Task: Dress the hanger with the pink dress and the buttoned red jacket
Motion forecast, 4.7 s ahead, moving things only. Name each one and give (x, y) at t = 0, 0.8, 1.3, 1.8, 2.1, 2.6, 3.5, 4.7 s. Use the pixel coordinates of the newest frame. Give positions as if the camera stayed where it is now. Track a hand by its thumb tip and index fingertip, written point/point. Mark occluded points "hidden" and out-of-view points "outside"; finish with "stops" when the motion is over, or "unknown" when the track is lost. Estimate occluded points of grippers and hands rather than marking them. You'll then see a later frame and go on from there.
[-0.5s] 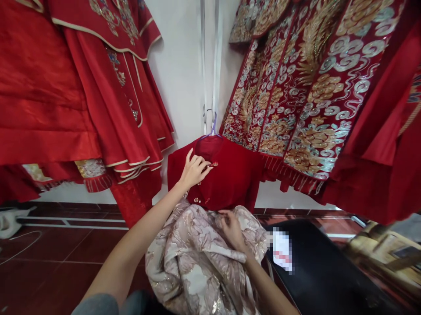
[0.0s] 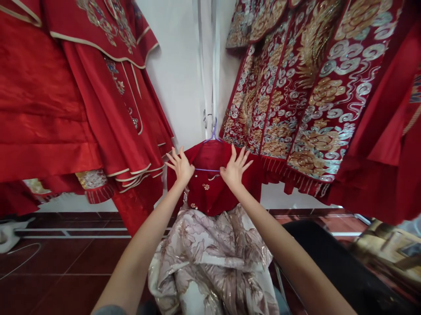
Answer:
red buttoned jacket: (212, 182) (213, 181) (214, 167) (245, 215) (169, 203) stops
pink floral dress: (210, 261) (210, 261) (210, 261) (210, 261) (210, 249) (206, 251) (211, 254) (207, 248)
purple wire hanger: (213, 144) (213, 144) (213, 144) (213, 144) (213, 144) (213, 144) (213, 158) (211, 156)
left hand: (192, 165)/(185, 150) (181, 168)/(177, 152) (170, 158)/(171, 155) unknown
right hand: (223, 166)/(234, 147) (240, 161)/(243, 153) (261, 159)/(258, 155) (248, 182)/(247, 182) (251, 155)/(250, 153) (255, 164)/(253, 167) (258, 211)/(253, 221) (243, 164)/(242, 165)

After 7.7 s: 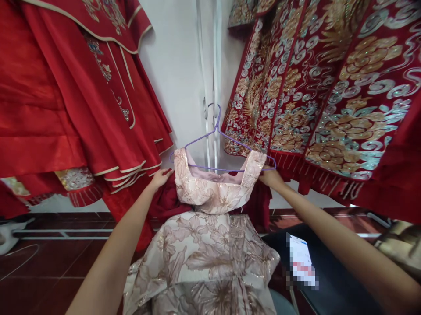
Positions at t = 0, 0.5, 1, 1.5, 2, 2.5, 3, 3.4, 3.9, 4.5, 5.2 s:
red buttoned jacket: (253, 199) (223, 158) (220, 160) (225, 185) (223, 187) (224, 183) (225, 185) (224, 185) (225, 184) (220, 174) (219, 182)
left hand: (176, 171)/(173, 174) (161, 136)/(159, 132) (185, 168)/(186, 166) (196, 175)/(196, 170) (206, 173)/(207, 168) (212, 176)/(213, 171) (211, 174)/(212, 173) (212, 173)/(214, 171) (213, 172)/(215, 172) (200, 205)/(200, 203) (199, 206)/(199, 201)
right hand: (258, 176)/(253, 172) (284, 136)/(279, 134) (244, 173)/(249, 179) (218, 181)/(226, 166) (218, 177)/(220, 173) (219, 170)/(216, 168) (218, 173)/(217, 170) (218, 172)/(218, 168) (219, 174)/(217, 165) (255, 187)/(251, 180) (202, 203)/(200, 194)

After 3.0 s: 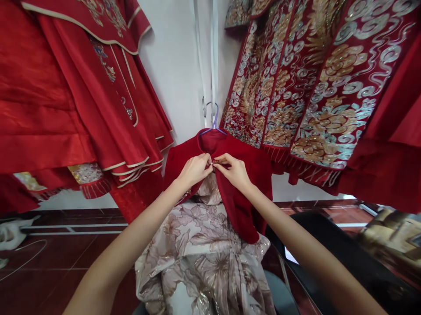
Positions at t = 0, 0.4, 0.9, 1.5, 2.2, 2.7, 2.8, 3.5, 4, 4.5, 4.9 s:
red buttoned jacket: (222, 175) (221, 175) (222, 175) (218, 167) (218, 174) stops
left hand: (210, 167)/(211, 165) (211, 165)/(212, 164) (212, 165)/(214, 165) (200, 195)/(201, 194) (199, 197)/(199, 192) (193, 181)/(188, 178) (193, 181)/(189, 177) (194, 178)/(192, 174) (194, 177)/(193, 174) (191, 198)/(190, 194) (203, 209)/(201, 202)
right hand: (216, 165)/(216, 162) (216, 164)/(216, 161) (217, 166)/(216, 158) (250, 178)/(246, 172) (202, 192)/(200, 185) (202, 182)/(199, 177) (200, 179)/(196, 175) (197, 177)/(192, 175) (196, 174)/(192, 174) (210, 183)/(204, 182) (210, 207)/(208, 201)

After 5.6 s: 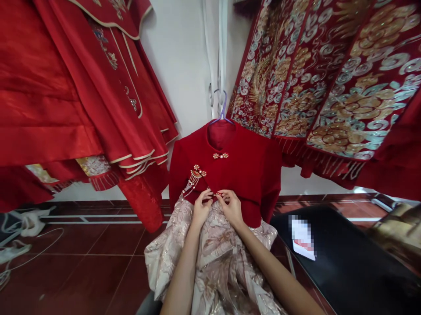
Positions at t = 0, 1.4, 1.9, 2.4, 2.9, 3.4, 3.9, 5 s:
left hand: (212, 200)/(211, 189) (213, 198)/(212, 191) (212, 196)/(211, 193) (211, 196)/(211, 193) (211, 196)/(212, 194) (211, 198)/(211, 192) (213, 197)/(213, 195) (202, 173)/(203, 170)
right hand: (220, 196)/(219, 194) (224, 197)/(222, 194) (217, 196)/(215, 194) (217, 195)/(215, 193) (217, 194)/(215, 191) (222, 200)/(219, 197) (222, 203)/(219, 194) (223, 208)/(220, 210)

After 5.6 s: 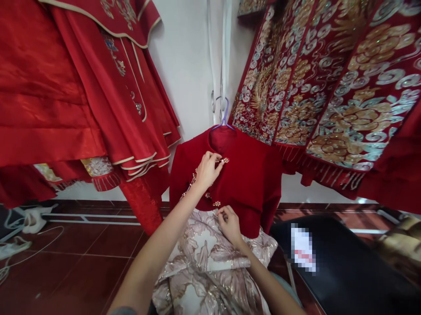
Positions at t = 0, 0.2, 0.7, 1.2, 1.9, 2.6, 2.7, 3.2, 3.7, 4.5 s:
red buttoned jacket: (227, 175) (226, 175) (229, 173) (230, 152) (240, 196) stops
pink floral dress: (210, 259) (210, 259) (210, 259) (210, 259) (215, 230) (217, 233) (215, 233) (213, 235) (218, 233) (217, 231)
purple wire hanger: (224, 125) (224, 125) (224, 125) (224, 125) (224, 125) (224, 125) (224, 125) (224, 125) (228, 143) (225, 143)
left hand: (224, 163)/(224, 159) (225, 161)/(225, 161) (219, 155)/(218, 154) (195, 159)/(195, 158) (189, 142)/(179, 145) (180, 146)/(178, 150) (176, 150)/(176, 155) unknown
right hand: (221, 214)/(217, 216) (221, 213)/(217, 215) (220, 158)/(219, 151) (247, 164)/(267, 151) (262, 133)/(265, 150) (261, 147)/(264, 144) (265, 149)/(264, 149) (274, 177)/(271, 177) (290, 174)/(290, 166) (258, 145)/(259, 139)

